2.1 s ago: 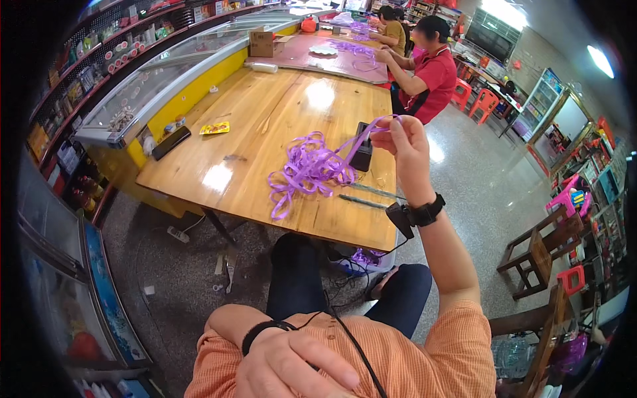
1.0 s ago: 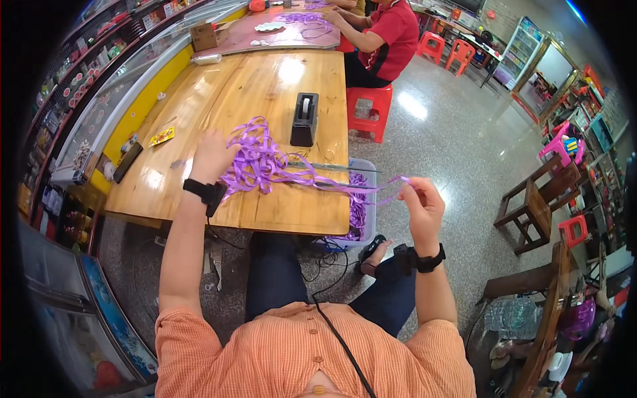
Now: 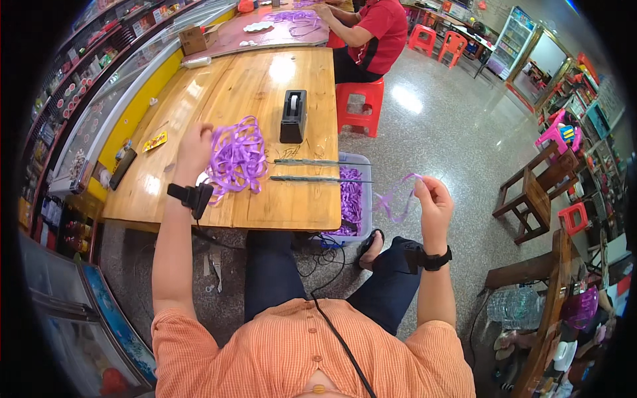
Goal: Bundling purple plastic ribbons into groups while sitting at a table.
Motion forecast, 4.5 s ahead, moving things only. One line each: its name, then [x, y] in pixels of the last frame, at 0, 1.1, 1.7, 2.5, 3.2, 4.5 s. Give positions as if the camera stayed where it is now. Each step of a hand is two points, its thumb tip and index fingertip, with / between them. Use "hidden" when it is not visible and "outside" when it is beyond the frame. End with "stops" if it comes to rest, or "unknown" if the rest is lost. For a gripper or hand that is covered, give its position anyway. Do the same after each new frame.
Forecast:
purple ribbon strip: [398, 199] [368, 171] [397, 167] [376, 178] [406, 187] [367, 169]
left hand: [209, 130]/[209, 126] [352, 166]/[352, 161] [369, 177]/[370, 179] [373, 181]/[375, 182] [371, 177]/[370, 181] [357, 164]/[355, 166]
right hand: [421, 184]/[420, 179] [377, 158]/[375, 165] [428, 155]/[424, 160] [377, 181]/[377, 171] [441, 190]/[438, 185] [371, 167]/[365, 161]

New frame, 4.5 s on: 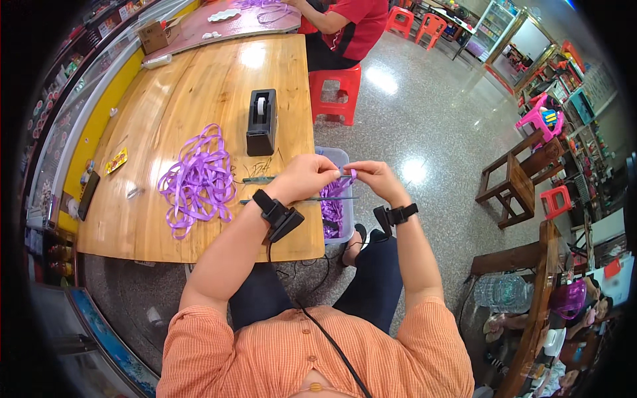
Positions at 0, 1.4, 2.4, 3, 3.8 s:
purple ribbon strip: [348, 179] [334, 244] stops
left hand: [337, 176]/[334, 177] [331, 300]/[332, 295] [331, 289]/[327, 290] [335, 292]/[328, 292] [337, 295]/[329, 300]
right hand: [353, 175]/[345, 167] [329, 294]/[324, 301] [342, 280]/[336, 274] [330, 199]/[326, 202] [331, 217]/[336, 202]

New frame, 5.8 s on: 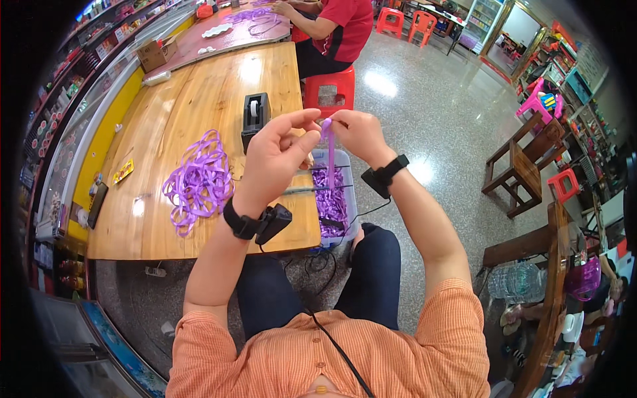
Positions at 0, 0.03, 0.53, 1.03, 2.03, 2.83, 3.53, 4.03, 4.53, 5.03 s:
purple ribbon strip: [329, 147] [329, 145] [330, 177] [329, 181] [333, 207] [328, 161] [328, 161] [329, 178] stops
left hand: [314, 140]/[315, 117] [315, 136]/[317, 117] [328, 165]/[329, 163] [326, 169]/[321, 169] [326, 167]/[321, 168] [317, 167]/[322, 167] [319, 160]/[319, 159] [324, 170]/[323, 168] stops
right hand: [335, 123]/[332, 120] [332, 123]/[331, 121] [323, 166]/[328, 172] [328, 202]/[332, 195] [342, 252]/[339, 250] [325, 146]/[324, 138] [323, 146]/[324, 140] [326, 157]/[324, 156] [329, 190]/[323, 189] [324, 193]/[323, 199]

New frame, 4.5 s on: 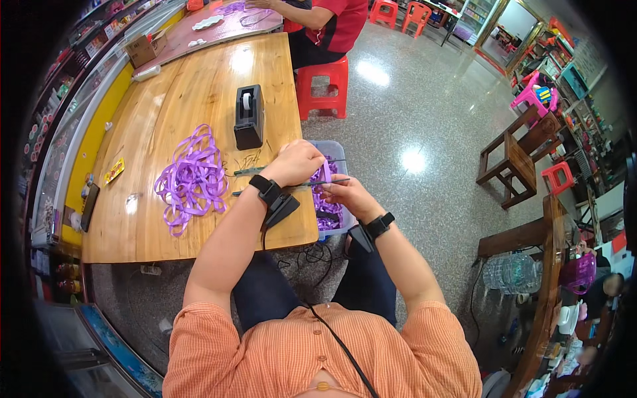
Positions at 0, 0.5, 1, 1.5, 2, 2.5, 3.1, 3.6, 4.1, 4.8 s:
left hand: [321, 161]/[318, 163] [321, 162]/[317, 163] [320, 157]/[317, 157] [323, 177]/[320, 192] [329, 183]/[329, 194] [338, 184]/[334, 199] [340, 184]/[339, 197] [332, 186]/[330, 196] [329, 189]/[325, 197] [328, 190]/[324, 197]
right hand: [326, 185]/[320, 183] [322, 188]/[320, 194] [326, 189]/[329, 196] [326, 188]/[329, 194] [300, 138]/[301, 147] [251, 111]/[256, 118] [258, 141]/[261, 147] [326, 156]/[332, 160] [331, 171]/[338, 169] [329, 176]/[322, 176]

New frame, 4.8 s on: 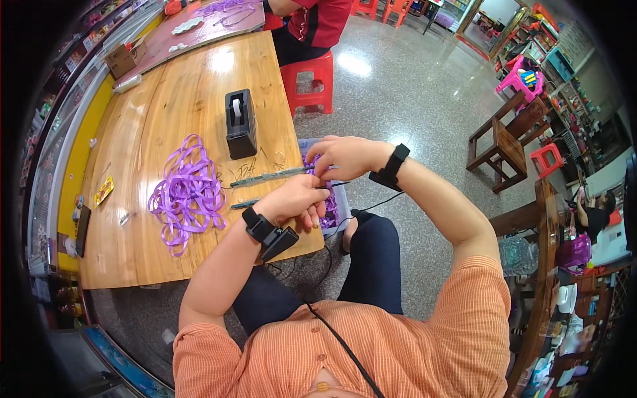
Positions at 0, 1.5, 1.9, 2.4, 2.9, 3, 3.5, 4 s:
right hand: [327, 179]/[320, 180] [326, 166]/[318, 174] [329, 164]/[324, 173] [326, 173]/[333, 175] [324, 170]/[330, 171] [324, 170]/[330, 172] [331, 172]/[327, 175] [330, 169]/[316, 173]

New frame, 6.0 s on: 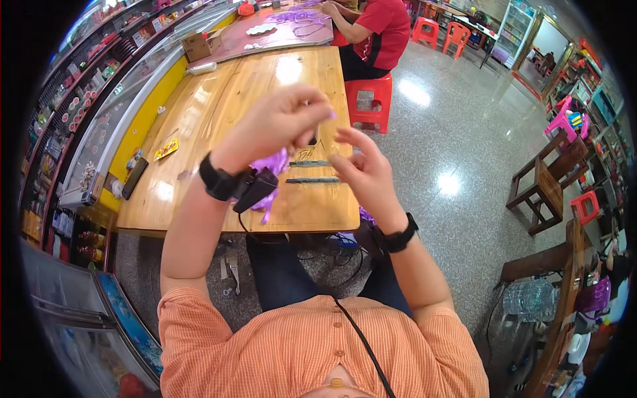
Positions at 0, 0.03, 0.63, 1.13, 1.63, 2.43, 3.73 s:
tangled pile of purple ribbons: [269, 169] [269, 169] [270, 180] [243, 157] [249, 161] [243, 145] [246, 147]
purple ribbon strip: [331, 115] [344, 124] [349, 172] [368, 161] [364, 172] [419, 190] [366, 183]
left hand: [322, 106]/[321, 114] [334, 117]/[332, 124] [261, 167]/[264, 161] [198, 128]/[203, 121] [266, 163]/[269, 159] [252, 153]/[253, 145] [364, 171]/[371, 162]
right hand: [339, 159]/[340, 147] [335, 152]/[335, 141] [377, 160]/[367, 154] [411, 155]/[404, 147] [406, 159]/[399, 150] [440, 161]/[438, 150] [361, 193]/[354, 194]

